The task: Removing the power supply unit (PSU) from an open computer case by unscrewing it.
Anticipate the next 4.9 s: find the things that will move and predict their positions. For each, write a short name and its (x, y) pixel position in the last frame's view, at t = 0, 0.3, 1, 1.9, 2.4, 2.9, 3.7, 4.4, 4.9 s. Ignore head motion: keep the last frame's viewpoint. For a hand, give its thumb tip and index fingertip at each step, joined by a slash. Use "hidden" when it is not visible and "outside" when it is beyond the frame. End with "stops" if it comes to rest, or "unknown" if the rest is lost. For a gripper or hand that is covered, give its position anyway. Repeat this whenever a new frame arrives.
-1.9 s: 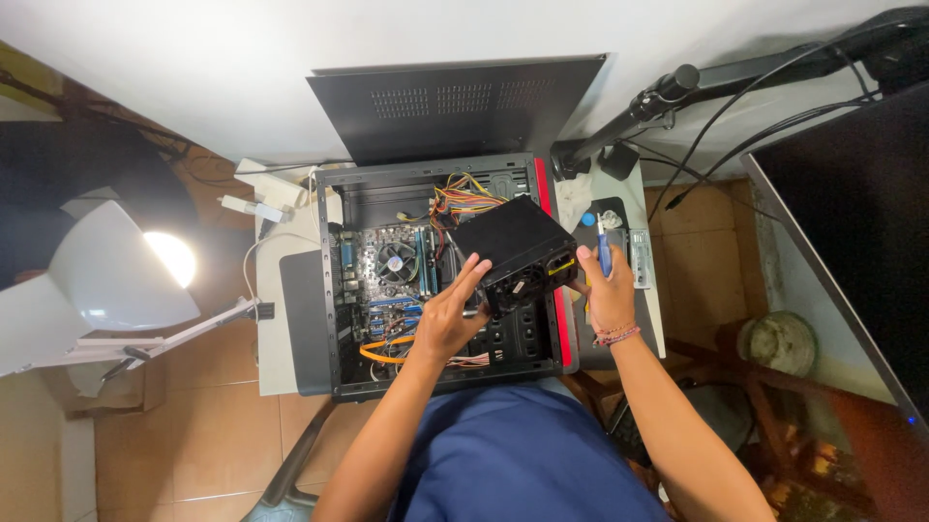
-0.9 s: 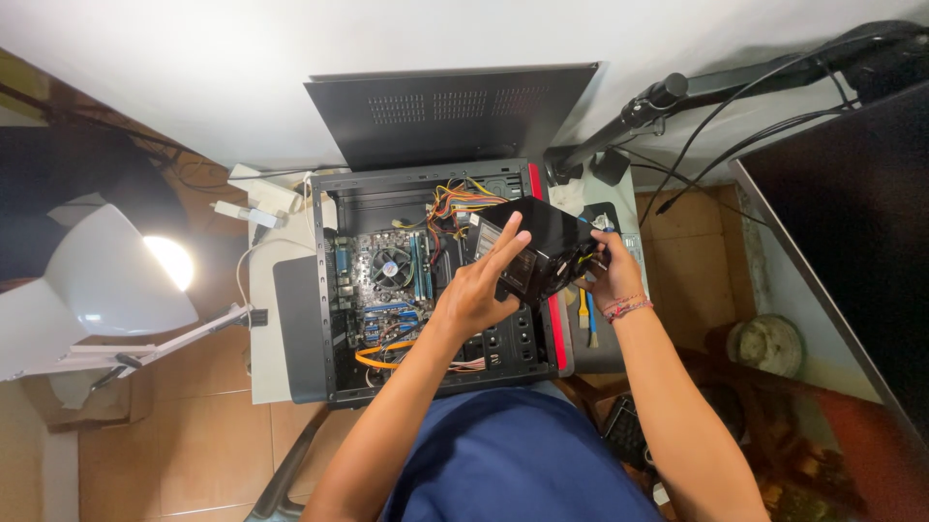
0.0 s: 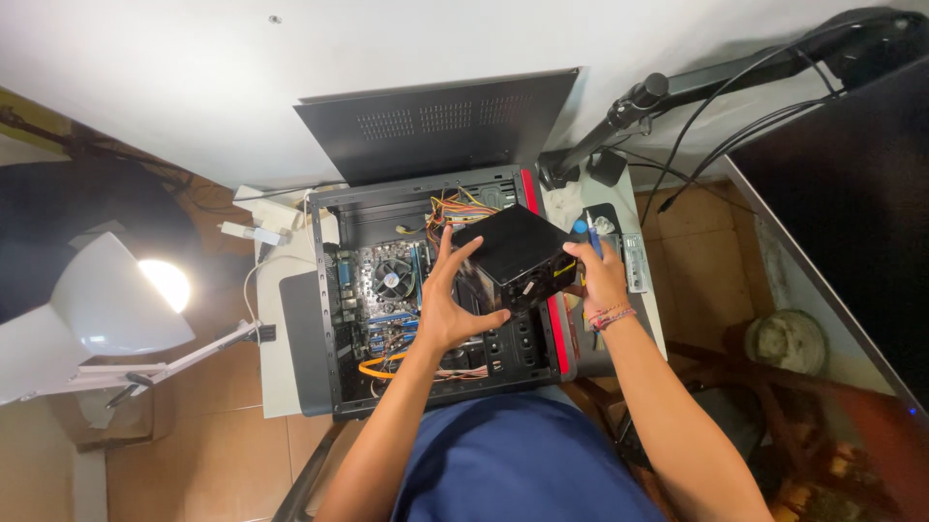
black power supply unit: (518, 257) (514, 257) (505, 252) (507, 253) (503, 249) (502, 252) (492, 260) stops
blue-handled screwdriver: (594, 238) (590, 239) (587, 235) (581, 267) (571, 270) (565, 273) hidden hidden (550, 260)
left hand: (504, 316)/(480, 239) (496, 317)/(472, 239) (496, 317)/(480, 246) (518, 318)/(492, 233) (531, 296)/(535, 225) (531, 294)/(535, 226) (533, 294)/(533, 226) (533, 292)/(528, 223) (482, 291)/(432, 244)
right hand: (571, 246)/(574, 244) (565, 251)/(584, 256) (593, 245)/(581, 253) (574, 273)/(577, 263) (564, 276)/(568, 266) (559, 278)/(563, 270) (568, 274)/(565, 273) (558, 272)/(557, 271) (552, 267)/(564, 268)

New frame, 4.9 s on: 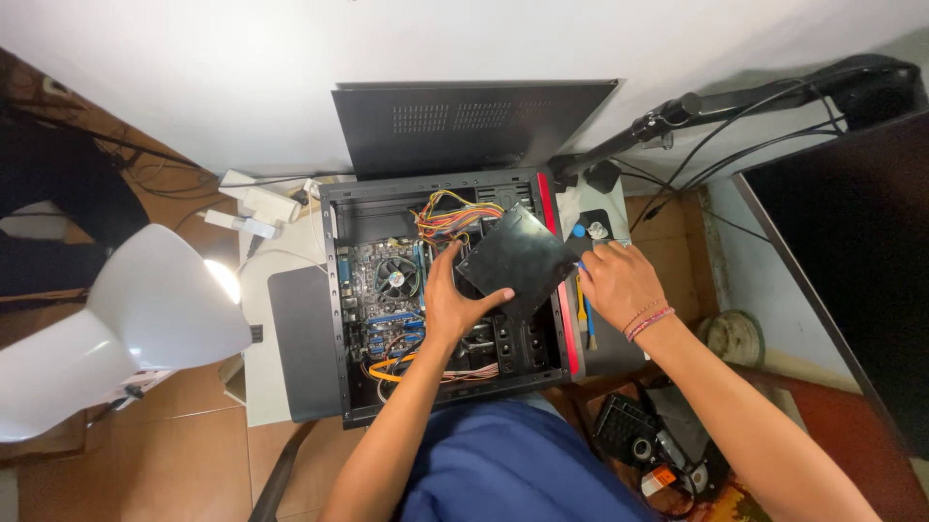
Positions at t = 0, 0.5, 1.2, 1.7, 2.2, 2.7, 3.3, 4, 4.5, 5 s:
black power supply unit: (517, 261) (525, 263) (529, 266) (526, 266) (536, 246) (532, 235) (531, 239) (526, 241) stops
blue-handled screwdriver: (579, 265) (597, 254) (597, 248) (599, 247) (611, 231) (619, 205) (641, 216) (649, 225) (648, 230) (645, 232)
left hand: (508, 294)/(455, 243) (517, 290)/(480, 245) (523, 308)/(509, 263) (527, 310)/(519, 269) (519, 275)/(491, 226) (477, 224)/(458, 206) (455, 215)/(468, 222) (456, 214)/(476, 221) (455, 214)/(464, 225) (459, 217)/(477, 229)
right hand: (581, 273)/(593, 274) (583, 251)/(582, 259) (588, 261)/(584, 259) (590, 256)/(584, 254) (587, 240)/(598, 244) (590, 218)/(613, 225) (611, 222)/(626, 231) (616, 233)/(629, 244) (614, 238)/(631, 246) (613, 241)/(627, 249)

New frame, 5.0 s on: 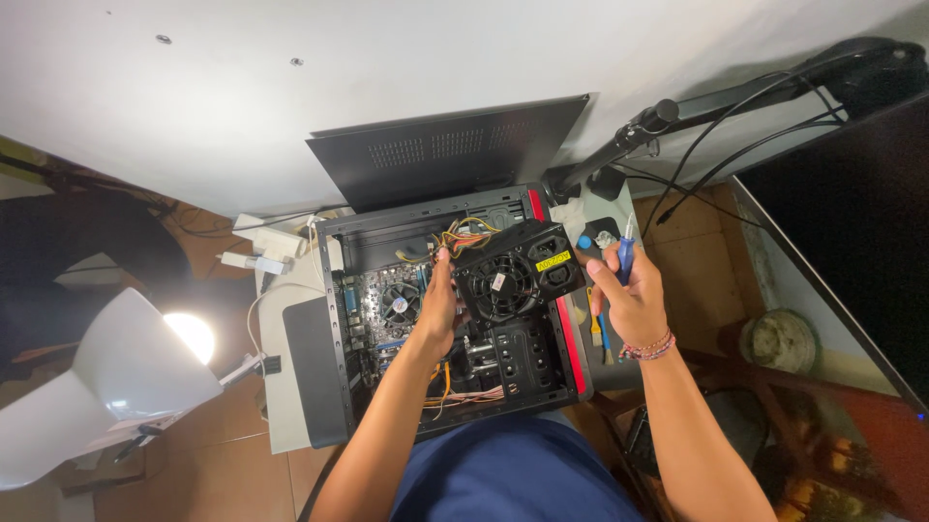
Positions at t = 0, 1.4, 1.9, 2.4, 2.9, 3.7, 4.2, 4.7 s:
blue-handled screwdriver: (626, 254) (594, 266) (602, 265) (586, 258) (581, 255) (569, 239) stops
left hand: (444, 253)/(469, 260) (487, 301)/(459, 271) (542, 332)/(539, 248) (552, 310)/(547, 228) stops
right hand: (594, 265)/(610, 272) (569, 271)/(581, 276) (581, 265)/(582, 271) (581, 263)/(585, 252) (577, 259)/(580, 253) (582, 253)/(585, 250) (588, 251)/(586, 249) (574, 256)/(595, 253)

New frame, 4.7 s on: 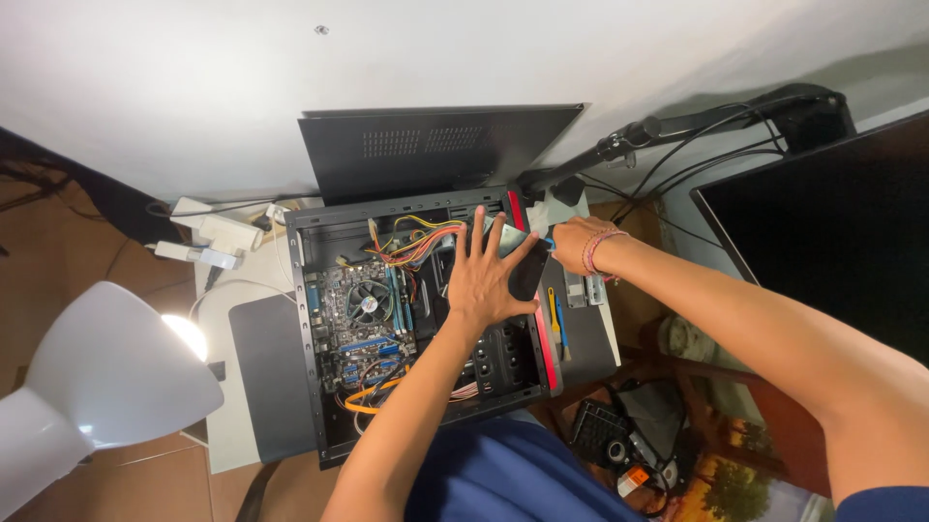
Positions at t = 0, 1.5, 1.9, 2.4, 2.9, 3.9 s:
right hand: (555, 256)/(573, 254) (563, 250)/(579, 252) (564, 249)/(568, 248) (577, 257)/(580, 255) (562, 254)/(568, 244) (558, 256)/(573, 250)

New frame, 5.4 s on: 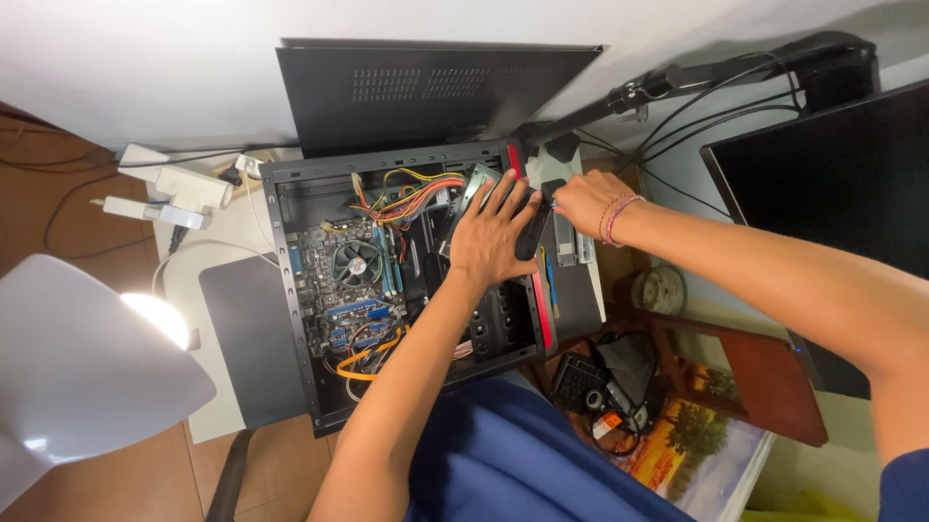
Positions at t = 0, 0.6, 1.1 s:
right hand: (559, 209)/(575, 208) (577, 209)/(581, 205) (578, 210)/(582, 204)

